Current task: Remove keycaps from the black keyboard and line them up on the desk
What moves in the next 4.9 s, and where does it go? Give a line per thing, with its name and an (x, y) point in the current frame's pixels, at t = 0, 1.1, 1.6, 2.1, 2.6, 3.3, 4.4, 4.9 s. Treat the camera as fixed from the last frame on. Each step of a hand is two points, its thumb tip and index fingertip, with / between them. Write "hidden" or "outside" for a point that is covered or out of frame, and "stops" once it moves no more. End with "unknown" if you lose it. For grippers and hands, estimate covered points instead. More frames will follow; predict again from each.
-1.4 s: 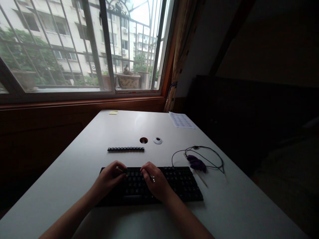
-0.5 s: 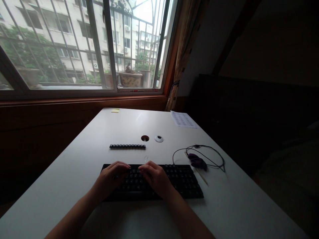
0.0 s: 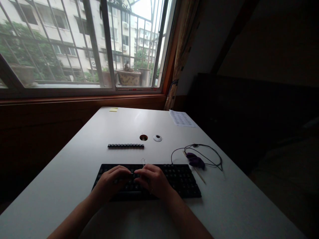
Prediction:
black keycap: (134, 175) (150, 149) (147, 147) stops
metal wire keycap puller: (144, 164) (156, 140) hidden hidden hidden hidden hidden (168, 146)
left hand: (128, 178)/(131, 175) (113, 167)/(115, 164) (112, 167)/(114, 164) (112, 167)/(114, 165) (113, 167)/(115, 165) stops
right hand: (137, 181)/(135, 174) (152, 151)/(151, 148) (149, 148)/(149, 146) (149, 148)/(148, 146) (148, 148)/(147, 145) (147, 148)/(147, 146) (147, 148)/(147, 144) (167, 137)/(164, 146)

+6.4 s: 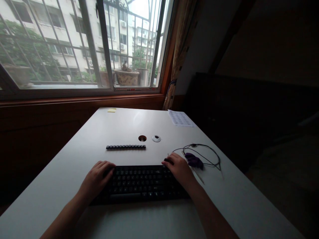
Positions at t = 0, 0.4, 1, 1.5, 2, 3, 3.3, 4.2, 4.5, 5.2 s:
black keycap: hidden (163, 166) (161, 166) (130, 172) (121, 172) (119, 170) (119, 168) (123, 173) (128, 177) (129, 179)
metal wire keycap puller: (168, 158) (170, 160) (170, 158) (142, 166) (134, 173) (133, 179) (132, 178) (143, 176) hidden hidden
left hand: (113, 171)/(115, 169) (113, 170)/(115, 169) (113, 171)/(116, 169) (118, 173)/(122, 169) (121, 172)/(124, 168) (120, 173)/(119, 170) (120, 171)/(118, 168) (121, 176)/(120, 172) (124, 180)/(124, 177) (126, 182)/(127, 179)
right hand: (163, 162)/(166, 164) (168, 157)/(169, 160) (165, 159)/(167, 161) (141, 170)/(141, 167) (132, 178)/(130, 172) (137, 181)/(128, 177) (136, 181)/(128, 177) (143, 175)/(137, 175) (131, 183)/(129, 176) (132, 183)/(129, 176)

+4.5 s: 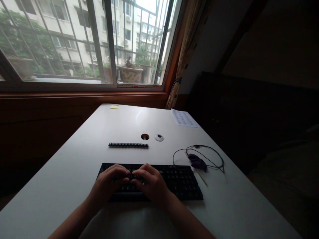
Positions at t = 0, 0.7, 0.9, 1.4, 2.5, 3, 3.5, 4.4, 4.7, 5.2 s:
black keycap: (131, 176) (132, 177) (139, 166) (153, 147) (151, 145) (150, 145) (150, 145) (150, 145) (150, 145) hidden
right hand: (134, 181)/(133, 174) (135, 182)/(132, 175) (143, 169)/(141, 165) (156, 148)/(155, 147) (152, 146)/(151, 144) (152, 146)/(151, 144) (152, 147)/(150, 144) (151, 147)/(150, 144) (151, 147)/(150, 144) (146, 144)/(146, 141)

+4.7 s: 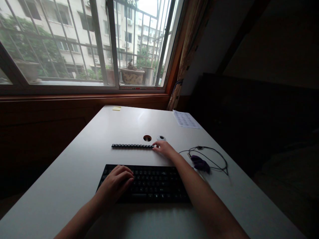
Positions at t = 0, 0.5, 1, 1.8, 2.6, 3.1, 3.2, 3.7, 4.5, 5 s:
right hand: (154, 149)/(152, 145) (149, 146)/(149, 142) (137, 149)/(137, 143) (136, 149)/(136, 145) (136, 149)/(135, 145) (138, 149)/(137, 145) (138, 150)/(137, 145) (141, 150)/(140, 145) stops

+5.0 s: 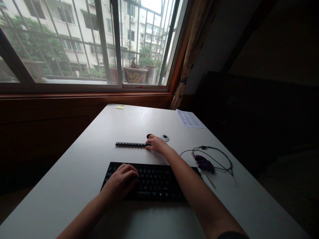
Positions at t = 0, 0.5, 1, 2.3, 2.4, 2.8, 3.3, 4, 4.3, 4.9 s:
metal wire keycap puller: hidden (159, 138) (200, 154) (186, 163) (186, 163) (182, 160) (180, 156) (185, 156) (186, 157) (188, 157)
right hand: (147, 148)/(146, 145) (157, 138)/(156, 140) (199, 153)/(195, 157) (177, 161)/(182, 166) (177, 160)/(182, 166) (176, 158)/(180, 163) (176, 154)/(179, 161) (181, 153)/(181, 161) (182, 153)/(183, 161) (184, 153)/(183, 161)

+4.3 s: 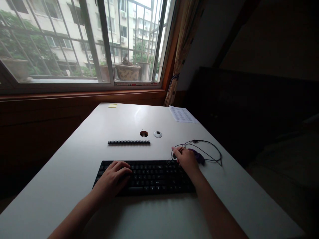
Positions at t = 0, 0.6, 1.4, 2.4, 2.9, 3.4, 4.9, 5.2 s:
black keycap: (174, 157) (176, 156) (145, 169) (132, 173) (130, 174) (130, 171) (127, 171) (126, 168)
metal wire keycap puller: (178, 151) (180, 151) (155, 162) (141, 167) (139, 169) (139, 168) (143, 170) (143, 167)
left hand: (129, 175)/(132, 174) (129, 176)/(132, 174) (129, 176)/(134, 170) (131, 178)/(130, 174) (129, 177)/(128, 168) (128, 173)/(130, 168) (127, 170)/(125, 166) (126, 169)/(125, 163)
right hand: (174, 148)/(175, 155) (176, 148)/(176, 155) (157, 155)/(156, 161) (145, 162)/(141, 166) (145, 163)/(140, 167) (146, 163)/(141, 166) (144, 170)/(139, 169) (145, 167)/(140, 166)

